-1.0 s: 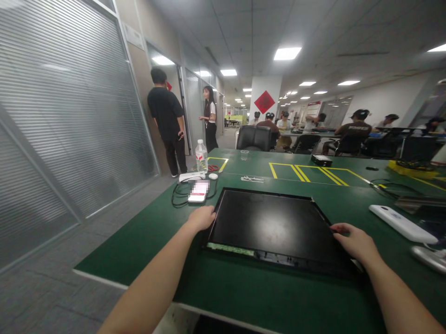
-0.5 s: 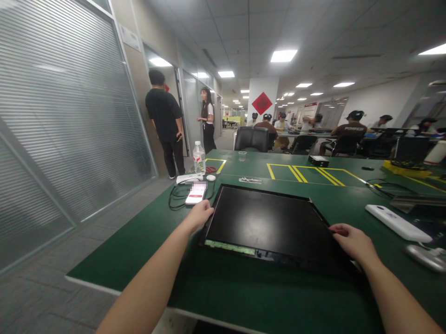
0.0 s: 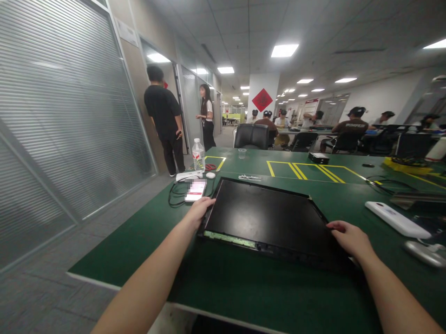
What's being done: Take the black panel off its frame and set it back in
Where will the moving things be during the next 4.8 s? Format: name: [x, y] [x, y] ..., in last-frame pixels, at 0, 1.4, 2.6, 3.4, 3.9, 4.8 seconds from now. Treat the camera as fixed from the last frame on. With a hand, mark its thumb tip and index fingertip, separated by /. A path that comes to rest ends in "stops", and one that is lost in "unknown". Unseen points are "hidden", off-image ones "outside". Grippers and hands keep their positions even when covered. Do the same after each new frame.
black flat panel: [272, 215] [272, 216] [267, 211] [282, 203] [311, 205] [365, 208]
left hand: [218, 200]/[210, 202] [225, 204]/[222, 199] [220, 203]/[226, 190] [213, 196]/[220, 182] [211, 206]/[211, 208] [207, 216]/[211, 212]
right hand: [333, 231]/[327, 228] [334, 231]/[327, 227] [327, 224]/[324, 222] [347, 218]/[346, 214] unknown

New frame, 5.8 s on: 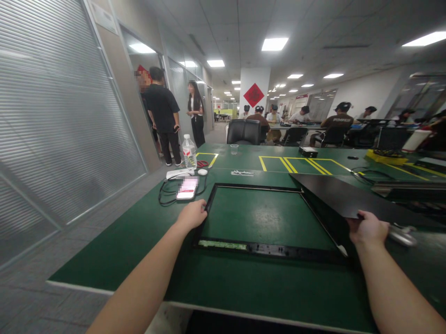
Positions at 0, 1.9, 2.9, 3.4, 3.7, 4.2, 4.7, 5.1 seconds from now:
black flat panel: [352, 200] [299, 197] [252, 204] [250, 203] [251, 203] [257, 205] stops
left hand: [203, 214]/[207, 210] [207, 194]/[208, 196] [198, 190]/[204, 181] [198, 190]/[204, 181] [199, 191]/[204, 181] [203, 194]/[209, 184] [207, 197]/[211, 187] [208, 198]/[212, 187]
right hand: [354, 212]/[373, 214] [345, 210]/[346, 202] [315, 215]/[310, 208] [317, 211]/[314, 207] [318, 210]/[316, 207] [319, 210]/[321, 209] [323, 211]/[324, 209] [323, 211]/[324, 211]

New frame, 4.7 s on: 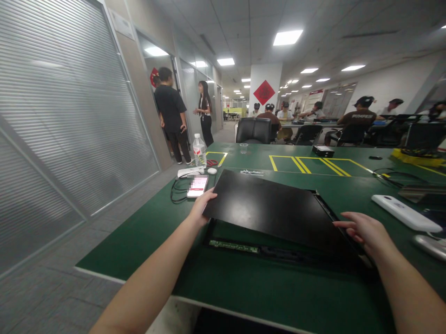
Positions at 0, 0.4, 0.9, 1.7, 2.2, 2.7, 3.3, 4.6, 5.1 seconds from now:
left hand: [217, 196]/[221, 186] [218, 197]/[222, 186] [218, 197]/[222, 187] [220, 198]/[224, 188] [221, 199]/[224, 190] [222, 200]/[225, 190] [224, 200]/[226, 191] [225, 201]/[226, 194] [224, 202]/[226, 197]

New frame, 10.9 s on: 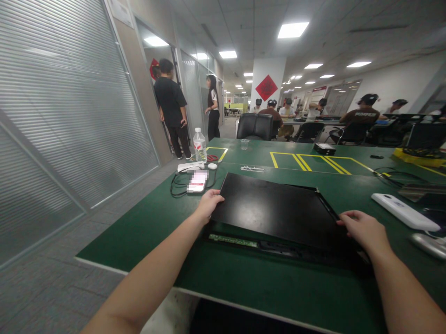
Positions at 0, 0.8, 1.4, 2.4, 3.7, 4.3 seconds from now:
left hand: [226, 199]/[222, 193] [224, 200]/[226, 191] [224, 200]/[226, 190] [227, 207]/[227, 202] [222, 208]/[223, 197] [218, 206]/[212, 209]

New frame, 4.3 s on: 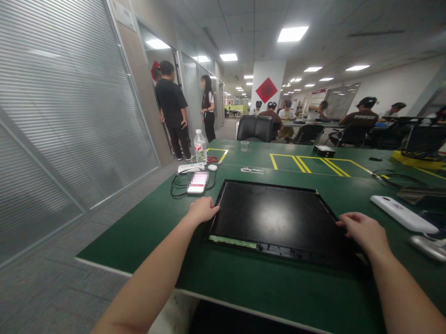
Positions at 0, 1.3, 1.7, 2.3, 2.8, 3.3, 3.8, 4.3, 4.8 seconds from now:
black flat panel: [275, 216] [276, 210] stops
left hand: [218, 207]/[212, 210] [217, 198]/[212, 202] [220, 196]/[215, 199] [221, 195]/[219, 196] [223, 194]/[218, 196] [223, 193]/[216, 193] [227, 193]/[220, 187] [228, 192]/[226, 190] [226, 200]/[225, 196]
right hand: [341, 217]/[340, 220] [337, 219]/[334, 222] [335, 219]/[331, 223] stops

